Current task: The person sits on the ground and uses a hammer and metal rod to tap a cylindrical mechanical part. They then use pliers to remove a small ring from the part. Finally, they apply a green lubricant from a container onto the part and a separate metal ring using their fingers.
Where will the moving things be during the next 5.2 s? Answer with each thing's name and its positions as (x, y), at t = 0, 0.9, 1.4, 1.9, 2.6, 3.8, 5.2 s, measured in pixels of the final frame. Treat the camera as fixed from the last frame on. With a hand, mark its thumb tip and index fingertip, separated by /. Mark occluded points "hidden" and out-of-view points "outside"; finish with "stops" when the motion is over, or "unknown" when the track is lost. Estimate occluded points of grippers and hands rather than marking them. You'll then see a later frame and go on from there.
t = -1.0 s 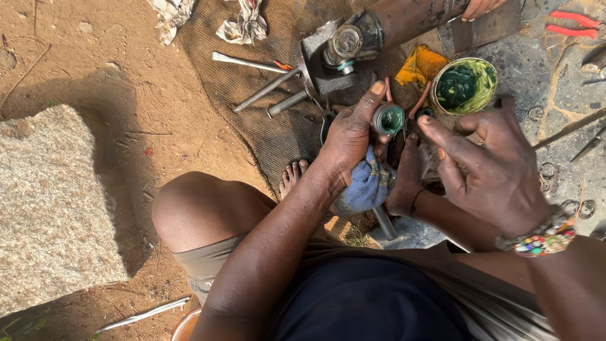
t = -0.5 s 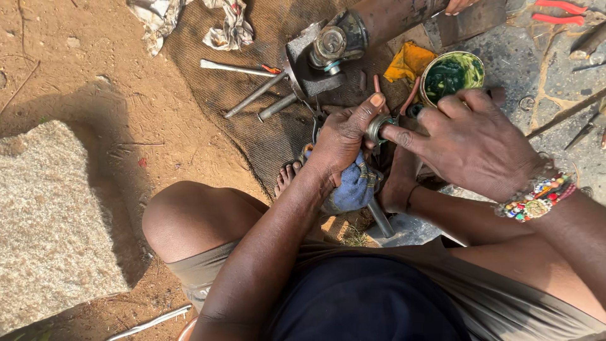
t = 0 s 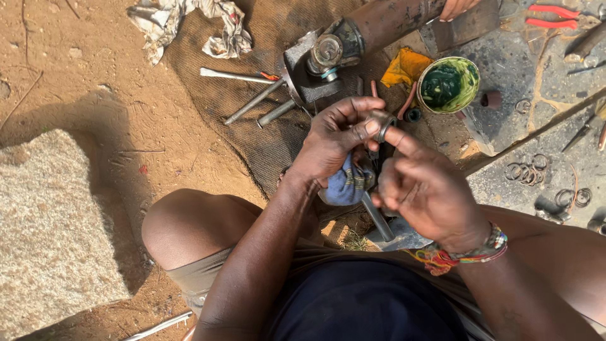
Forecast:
small metal bearing cup: (379, 126) (366, 120) (352, 109) (353, 96) (371, 109) (374, 113) (390, 132)
blue cloth rag: (347, 182) (351, 179) (351, 174) (358, 182) (356, 190) stops
left hand: (376, 125)/(379, 107) (352, 101)/(370, 119) (327, 94)/(353, 110) (333, 95)/(346, 84) (364, 113)/(365, 95) (385, 132)/(377, 95) (398, 155)/(394, 116)
right hand: (400, 161)/(374, 129) (383, 170)/(375, 132) (357, 188)/(353, 163) (371, 184)/(376, 182) (458, 100)/(457, 103) (435, 113)/(432, 86) (410, 152)/(396, 117)

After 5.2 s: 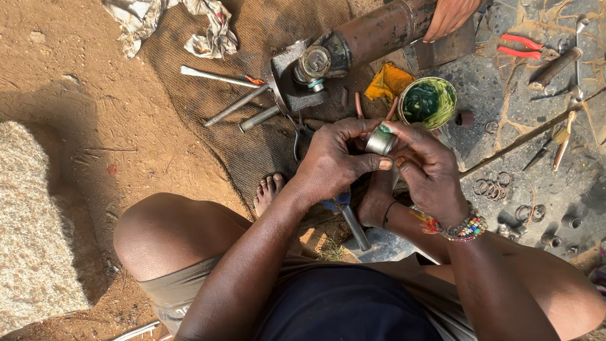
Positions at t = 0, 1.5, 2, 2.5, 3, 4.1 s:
small metal bearing cup: (381, 141) (379, 147) (379, 147) (386, 144) (388, 146) (344, 108)
left hand: (388, 165)/(385, 125) (391, 171)/(386, 140) (389, 171)/(380, 145) (386, 168)/(381, 127) (388, 157)/(387, 137) (331, 106)/(344, 96)
right hand: (397, 161)/(387, 127) (404, 161)/(386, 130) (405, 158)/(383, 128) (397, 163)/(387, 125) (404, 166)/(387, 128) (414, 148)/(425, 123)

